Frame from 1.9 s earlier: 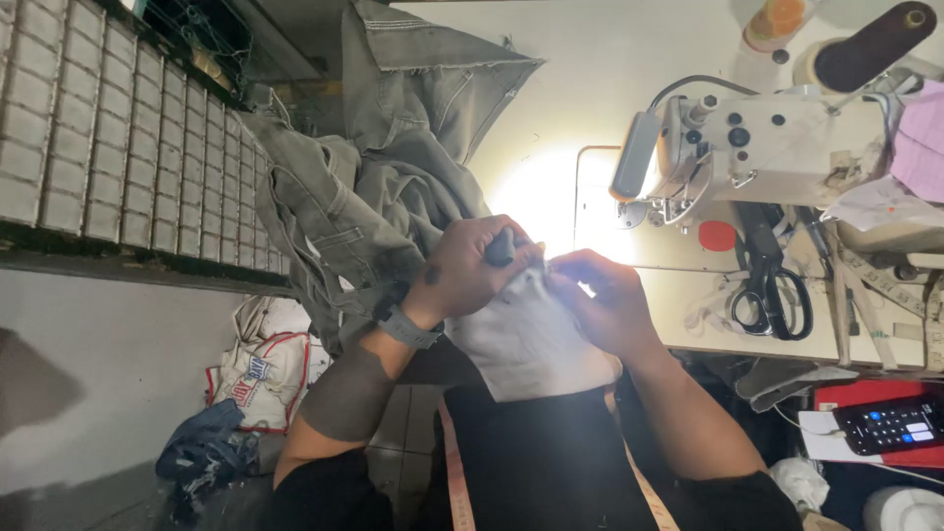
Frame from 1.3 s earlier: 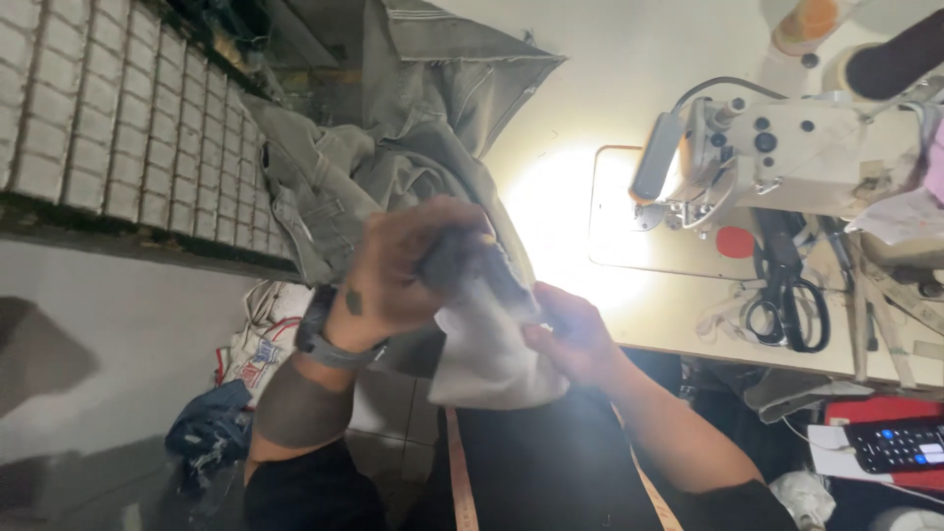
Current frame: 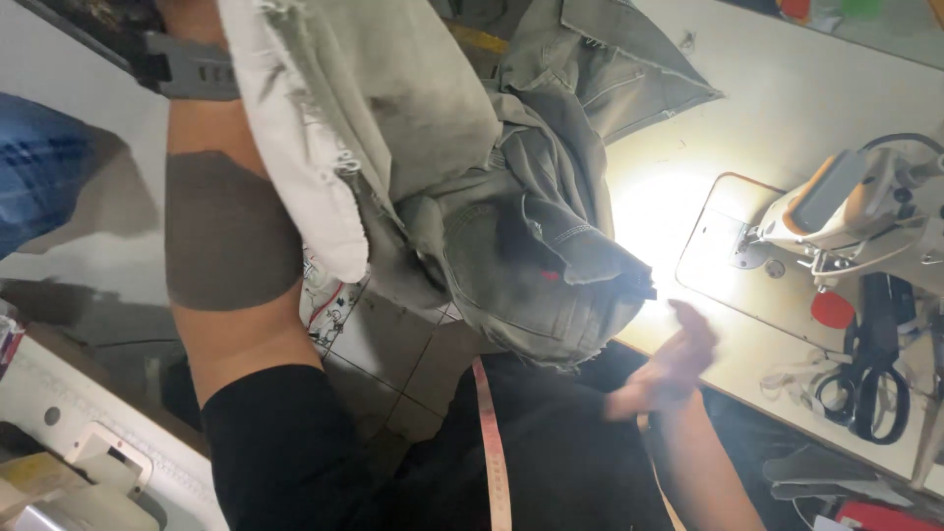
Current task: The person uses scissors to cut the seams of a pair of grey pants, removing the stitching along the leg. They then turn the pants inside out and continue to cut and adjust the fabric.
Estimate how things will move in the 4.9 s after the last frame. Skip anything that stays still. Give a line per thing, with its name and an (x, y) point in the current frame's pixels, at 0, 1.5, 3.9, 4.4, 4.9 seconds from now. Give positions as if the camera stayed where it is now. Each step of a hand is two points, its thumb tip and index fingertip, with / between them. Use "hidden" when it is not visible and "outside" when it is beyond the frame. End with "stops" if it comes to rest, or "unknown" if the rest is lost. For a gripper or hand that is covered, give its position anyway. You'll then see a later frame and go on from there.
grey pants: (479, 184) (579, 242) (450, 220) (395, 74) (580, 137)
left hand: (399, 190)/(381, 170) (733, 225)/(699, 209) unknown
right hand: (611, 409)/(689, 337) (599, 293)/(635, 261) (510, 255)/(570, 121) outside (723, 44)/(756, 31)

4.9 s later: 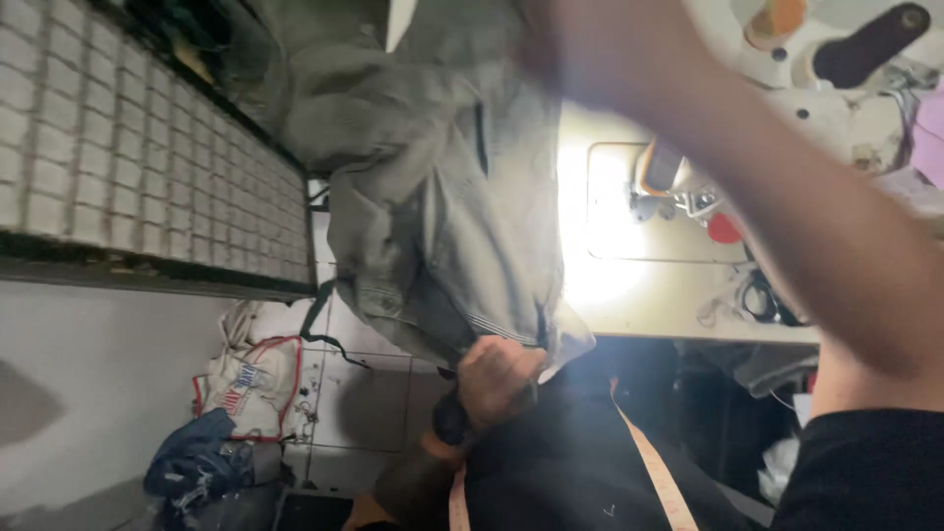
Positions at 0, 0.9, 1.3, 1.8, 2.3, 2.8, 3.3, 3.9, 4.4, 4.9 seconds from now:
grey pants: (435, 177) (484, 148) (497, 146) (508, 143) (506, 141) (506, 126) (503, 136) (495, 132) (497, 141) (494, 140)
left hand: (538, 365)/(547, 352) (576, 205)/(609, 196) (565, 192)/(596, 214) (588, 228)/(597, 226) (601, 214)/(590, 207) (600, 226)/(585, 213) (601, 229)/(607, 214) (613, 241)/(600, 229) (608, 241)/(619, 220) (607, 234)/(612, 221)
right hand: (519, 56)/(543, 34) (581, 365)/(615, 382) (616, 380)/(634, 387) (611, 271)/(629, 276) (613, 269)/(622, 270) (605, 278)/(629, 286) (601, 294)/(625, 274) (598, 303)/(615, 291) (610, 290)/(620, 290) (603, 303)/(622, 302)

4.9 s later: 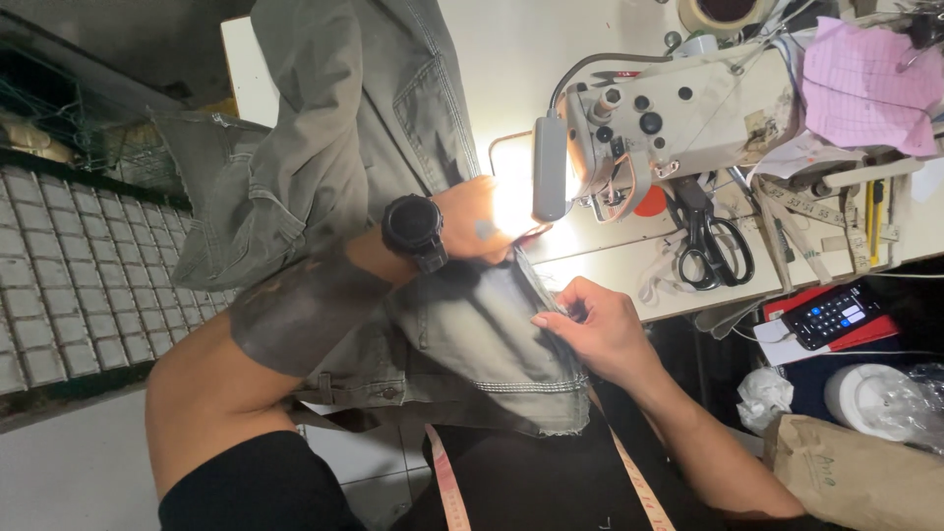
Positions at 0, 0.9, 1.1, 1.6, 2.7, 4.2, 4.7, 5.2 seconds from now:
grey pants: (376, 177) (379, 177) (381, 178) (373, 174) (384, 190) (358, 199) stops
left hand: (525, 247)/(526, 234) (526, 251)/(505, 243) (529, 251)/(521, 245) (520, 235)/(479, 231) (534, 229)/(530, 233) (546, 284)/(548, 266) (534, 300)/(526, 286) (549, 289)/(542, 273)
right hand: (540, 320)/(559, 312) (549, 328)/(571, 321) (535, 329)/(544, 321) (551, 316)/(559, 291) (550, 361)/(590, 373) (545, 296)/(549, 288) (547, 285)/(541, 285) (540, 303)/(551, 295)

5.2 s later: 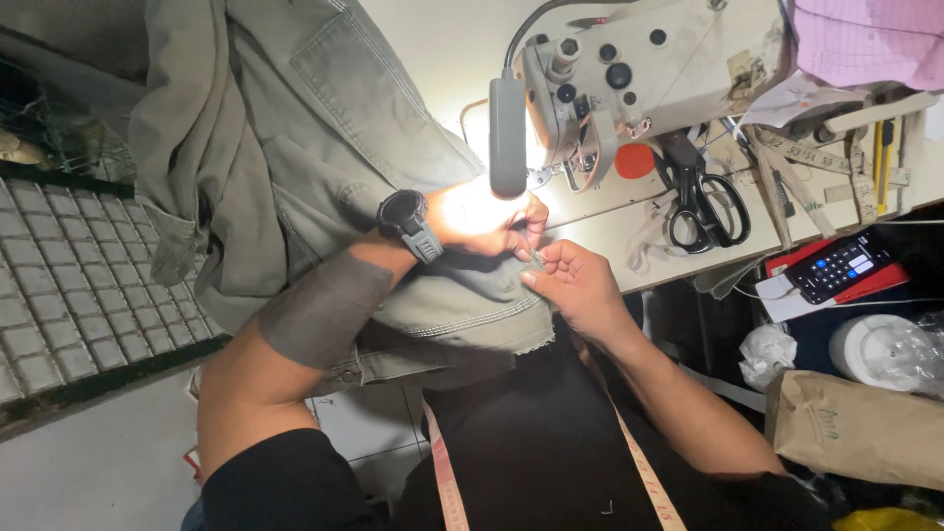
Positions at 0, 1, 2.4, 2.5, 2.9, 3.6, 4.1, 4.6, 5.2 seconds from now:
grey pants: (327, 184) (330, 198) (360, 229) (365, 227) (354, 219) (353, 222) (349, 220) stops
left hand: (533, 264)/(526, 247) (539, 250)/(527, 228) (445, 147)/(434, 146) (458, 145)/(445, 141) (452, 143)/(425, 130) (409, 159)/(404, 152) (440, 150)/(421, 142) (433, 132)/(404, 115) (425, 130)/(413, 121)
right hand: (527, 278)/(538, 268) (539, 305)/(558, 275) (508, 314)/(504, 284) (499, 311)/(499, 279) (493, 244)/(463, 220) (480, 246)/(466, 214) (477, 246)/(462, 217) (454, 241)/(441, 196) (454, 243)/(439, 197)

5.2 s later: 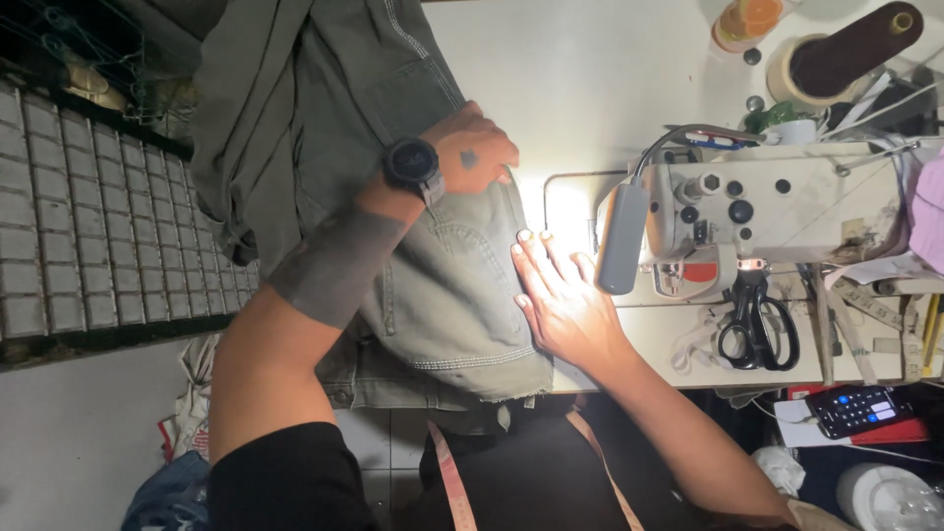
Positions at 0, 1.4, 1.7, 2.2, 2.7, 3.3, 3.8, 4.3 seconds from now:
grey pants: (420, 243) (371, 215) (379, 233) (390, 248) (385, 252) (389, 246) (380, 242) (372, 216)
left hand: (508, 183)/(499, 171) (516, 241)/(517, 235) (544, 301)/(527, 226) (543, 297)/(525, 226) (544, 302)/(524, 227) (542, 330)/(524, 229) (532, 280)/(520, 211) (496, 186)/(494, 164)
right hand: (515, 297)/(513, 250) (513, 273)/(518, 243) (553, 337)/(545, 325) (543, 370)/(533, 355) (541, 366)/(535, 365) (545, 374)/(543, 372) (547, 361)/(549, 350) (543, 357)/(551, 350)

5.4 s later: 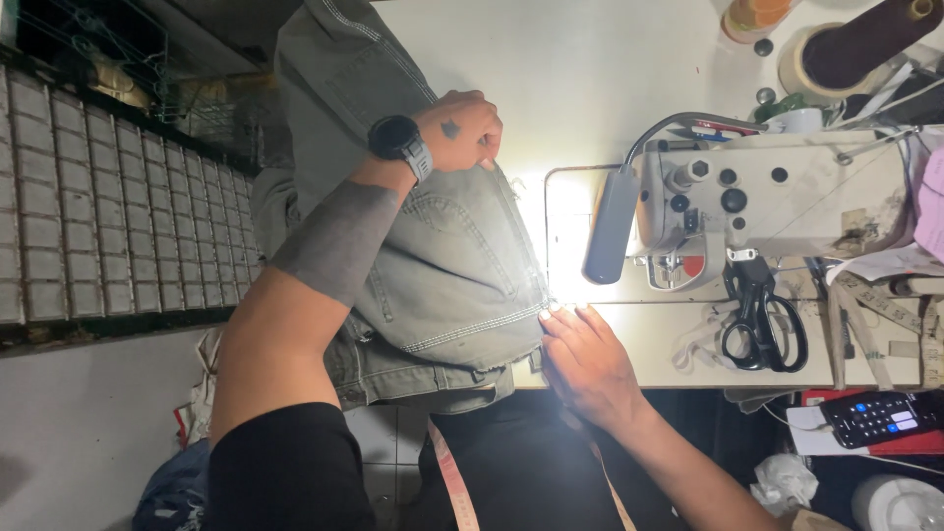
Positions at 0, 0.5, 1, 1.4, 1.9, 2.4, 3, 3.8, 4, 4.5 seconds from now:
grey pants: (413, 236) (393, 183) (404, 207) (400, 231) (392, 234) (394, 225) (388, 221) (388, 218) stops
black-handled tailor's scissors: (758, 314) (758, 314) (758, 314) (758, 314) (758, 314) (758, 314) (786, 315) (589, 477) (575, 452) (568, 436)
left hand: (484, 155)/(479, 164) (503, 173)/(508, 162) (539, 339)/(551, 312) (537, 336)/(542, 319) (530, 343)/(541, 319) (534, 342)/(544, 316) (531, 341)/(529, 319) (512, 315)/(517, 320) stops
right hand: (546, 348)/(549, 348) (543, 348)/(550, 341) (560, 372)/(555, 352) (595, 363)/(593, 349) (550, 330)/(555, 328) (571, 360)/(570, 349) (787, 349)/(788, 329) outside (567, 515)/outside (549, 485)/(566, 512)

